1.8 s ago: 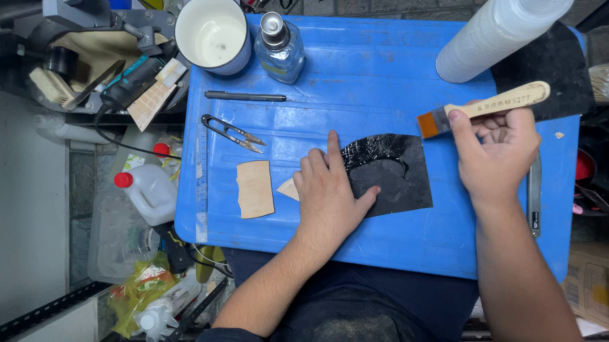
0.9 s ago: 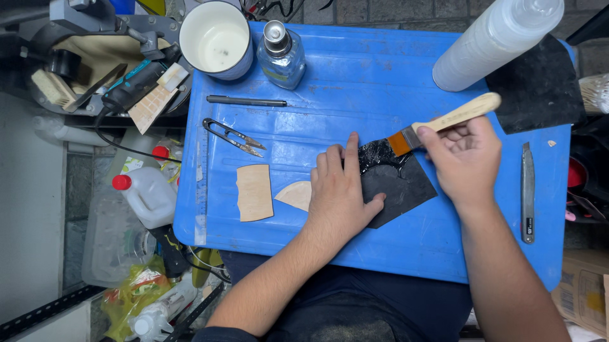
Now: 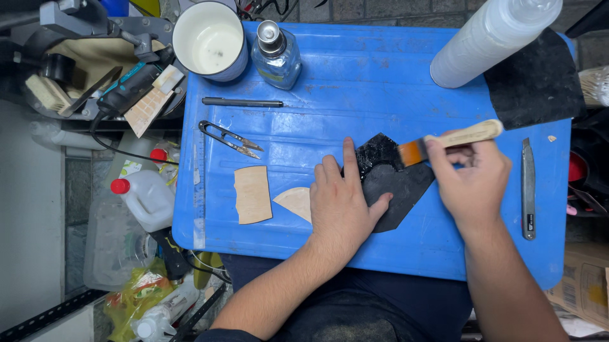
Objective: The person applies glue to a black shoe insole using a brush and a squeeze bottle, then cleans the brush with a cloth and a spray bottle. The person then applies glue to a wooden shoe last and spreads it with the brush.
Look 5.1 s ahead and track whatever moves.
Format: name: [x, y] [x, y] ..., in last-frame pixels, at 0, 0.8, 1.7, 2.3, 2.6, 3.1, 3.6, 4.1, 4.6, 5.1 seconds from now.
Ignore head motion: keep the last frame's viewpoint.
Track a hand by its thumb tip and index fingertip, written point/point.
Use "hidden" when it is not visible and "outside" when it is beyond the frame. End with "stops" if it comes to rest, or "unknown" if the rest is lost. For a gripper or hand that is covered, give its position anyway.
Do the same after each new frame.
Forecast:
wooden-handled flat brush: [451, 140] [471, 163] [427, 169] [424, 162] [428, 156] [398, 160] [388, 145] [393, 148] [367, 157] [398, 138]
black insole piece: [386, 183] [388, 180] [390, 170] [389, 169] [383, 161] [385, 160] [380, 166] stops
left hand: [389, 201]/[345, 140] [395, 200]/[351, 140] [390, 186]/[354, 129] [391, 199]/[345, 139] [377, 189]/[335, 123] [373, 188]/[330, 127] [372, 188]/[326, 126] [369, 185]/[321, 127] [370, 186]/[315, 132] [370, 184]/[317, 133]
right hand: [433, 143]/[445, 138] [452, 168]/[462, 157] [423, 171]/[422, 159] [415, 164]/[413, 153] [417, 157]/[415, 146] [396, 170]/[390, 159] [384, 149]/[378, 138] [383, 155]/[373, 146] [386, 163]/[363, 155] [390, 141]/[380, 130]

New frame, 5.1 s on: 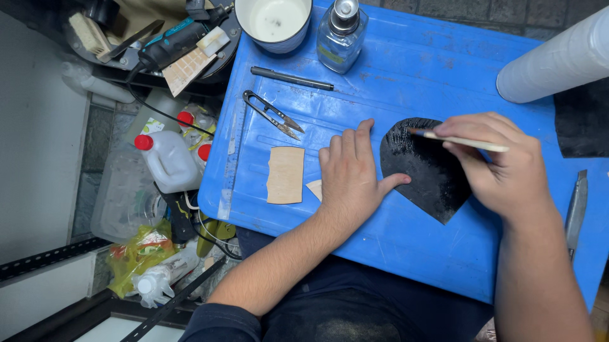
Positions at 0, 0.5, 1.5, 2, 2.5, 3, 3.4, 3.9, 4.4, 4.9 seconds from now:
wooden-handled flat brush: [457, 141] [439, 172] [578, 194] [567, 187] [554, 160] [516, 86] [552, 128] [593, 151] [571, 151] [585, 149]
black insole piece: [427, 168] [429, 169] [428, 178] [425, 180] [413, 161] [407, 171] [414, 174] stops
white squeeze bottle: [560, 57] [560, 57] [560, 57] [560, 57] [560, 57] [587, 41] [552, 86] [559, 116] [539, 116] [551, 117]
left hand: [410, 183]/[368, 121] [408, 184]/[373, 123] [403, 200]/[373, 125] [415, 205]/[470, 125] [422, 165]/[376, 82] [428, 165]/[374, 78] [465, 141]/[448, 87] [413, 122]/[418, 116] [405, 128]/[407, 120] [407, 130]/[412, 123]
right hand: [447, 142]/[441, 129] [435, 184]/[430, 171] [562, 189]/[565, 180] [565, 190]/[572, 180] [600, 139]/[565, 132] [608, 82]/[510, 53] [602, 84]/[549, 81] [551, 126]/[568, 114] [518, 120]/[539, 116] [527, 120]/[554, 111]

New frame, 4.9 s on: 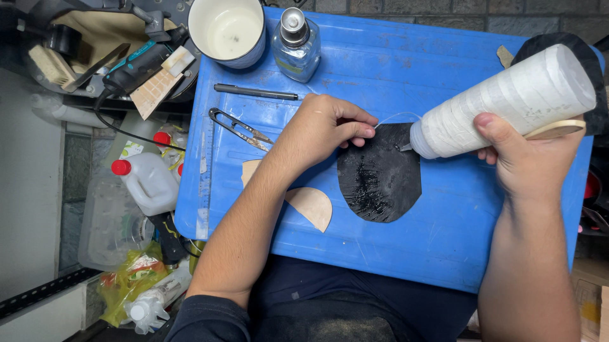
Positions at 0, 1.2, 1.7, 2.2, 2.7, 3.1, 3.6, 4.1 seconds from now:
wooden-handled flat brush: [536, 133] [498, 136] [513, 139] [495, 134] [481, 137] [495, 116] [523, 91] [458, 98]
white squeeze bottle: [501, 105] [462, 122] [500, 104] [486, 93] [469, 41] [355, 24] [347, 36] [347, 36]
left hand: [371, 130]/[375, 122] [351, 182]/[355, 177] [386, 159]/[389, 150] [432, 149]/[419, 74] [454, 67]/outside [382, 27]/outside [391, 140]/[381, 110] [383, 187]/[376, 167]
right hand: [478, 109]/[504, 98] [450, 132]/[461, 121] [515, 103]/[501, 100] [552, 84]/[490, 89] [509, 99]/[467, 97] [517, 101]/[492, 80] [496, 93]/[521, 76] [438, 112]/[453, 96]

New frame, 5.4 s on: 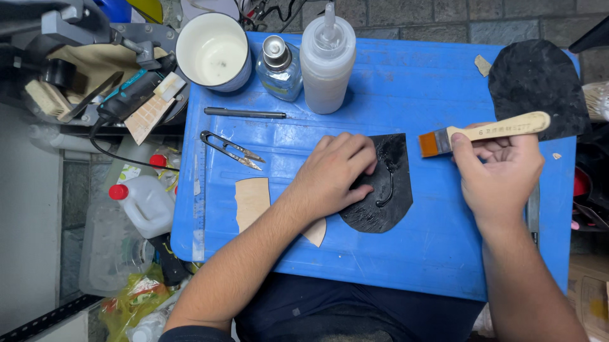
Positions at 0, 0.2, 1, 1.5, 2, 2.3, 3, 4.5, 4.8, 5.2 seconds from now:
wooden-handled flat brush: [483, 132] [446, 145] [435, 149] [468, 138] [458, 138] [462, 137] [447, 152] [422, 165] [423, 158] [429, 161]
black insole piece: [375, 182] [375, 184] [378, 190] [379, 195] [378, 198] [376, 198] [379, 198] [388, 182] [387, 177] [390, 174]
left hand: [367, 193]/[363, 171] [371, 192]/[370, 144] [375, 200]/[343, 144] [377, 197]/[359, 126] [379, 200]/[328, 141] [380, 196]/[327, 145] [380, 198]/[333, 146] [376, 228]/[345, 150] [375, 219]/[349, 148] [375, 215]/[348, 149]
right hand: [446, 136]/[462, 131] [432, 148]/[445, 138] [425, 152]/[438, 138] [440, 142]/[453, 135] [425, 146]/[438, 138] [429, 144]/[440, 137] [435, 150]/[448, 141] [418, 171]/[414, 157] [420, 165]/[414, 155] [425, 168]/[420, 156]

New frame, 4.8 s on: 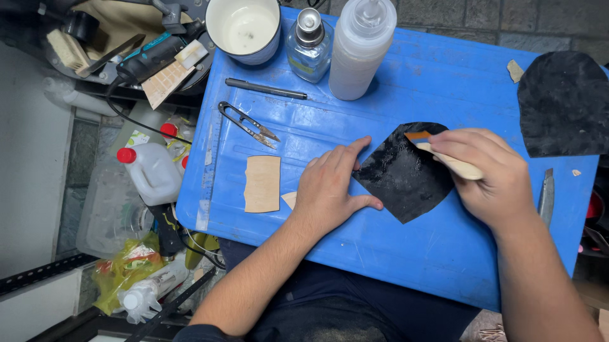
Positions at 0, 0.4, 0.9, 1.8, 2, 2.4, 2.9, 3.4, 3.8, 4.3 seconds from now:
wooden-handled flat brush: [442, 157] [448, 160] [434, 186] [436, 173] [437, 178] [459, 181] [454, 174] [457, 187] [537, 162] [493, 189]
black insole piece: [404, 172] [407, 170] [415, 176] [425, 180] [424, 180] [424, 179] stops
white squeeze bottle: [361, 48] [361, 48] [361, 48] [361, 48] [361, 48] [361, 48] [361, 48] [361, 48] [361, 48] [498, 121]
left hand: [384, 214]/[366, 139] [384, 210]/[365, 140] [386, 211]/[368, 144] [415, 242]/[377, 151] [422, 235]/[382, 158] [421, 233]/[376, 159] [422, 235]/[373, 157] [424, 228]/[372, 157] [402, 108]/[328, 50] [494, 165]/[432, 67]
right hand: [438, 164]/[434, 152] [443, 167]/[440, 154] [436, 192]/[426, 180] [435, 177]/[428, 162] [437, 186]/[429, 169] [444, 183]/[443, 168] [456, 177]/[450, 164] [451, 186]/[455, 178] [531, 166]/[545, 153] [545, 144]/[463, 151]

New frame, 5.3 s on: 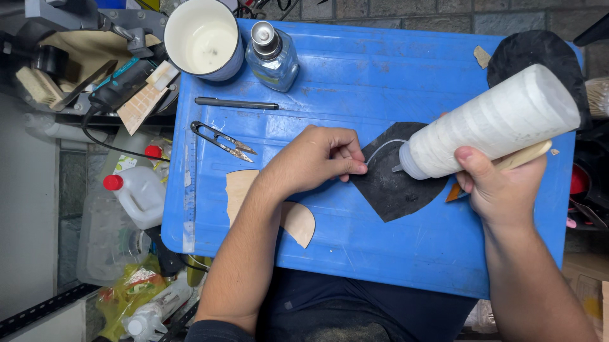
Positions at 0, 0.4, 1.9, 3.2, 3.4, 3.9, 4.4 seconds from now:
wooden-handled flat brush: [501, 166] [500, 169] [500, 168] [504, 155] [513, 141] [494, 131] [495, 119]
black insole piece: [401, 171] [401, 171] [401, 171] [401, 171] [401, 171] [404, 166] [408, 157]
white squeeze bottle: [488, 123] [486, 127] [509, 117] [323, 52] [317, 56] stops
left hand: [366, 168]/[358, 167] [365, 174]/[359, 171] [396, 171]/[383, 163] [345, 69]/[277, 1] [345, 67]/[287, 10] [386, 226]/[360, 154] [378, 220]/[359, 186]
right hand: [462, 144]/[471, 127] [458, 149]/[471, 130] [509, 133]/[481, 121] [570, 125]/[507, 123] [561, 125]/[530, 111] [489, 133]/[489, 123] [475, 127]/[484, 113]

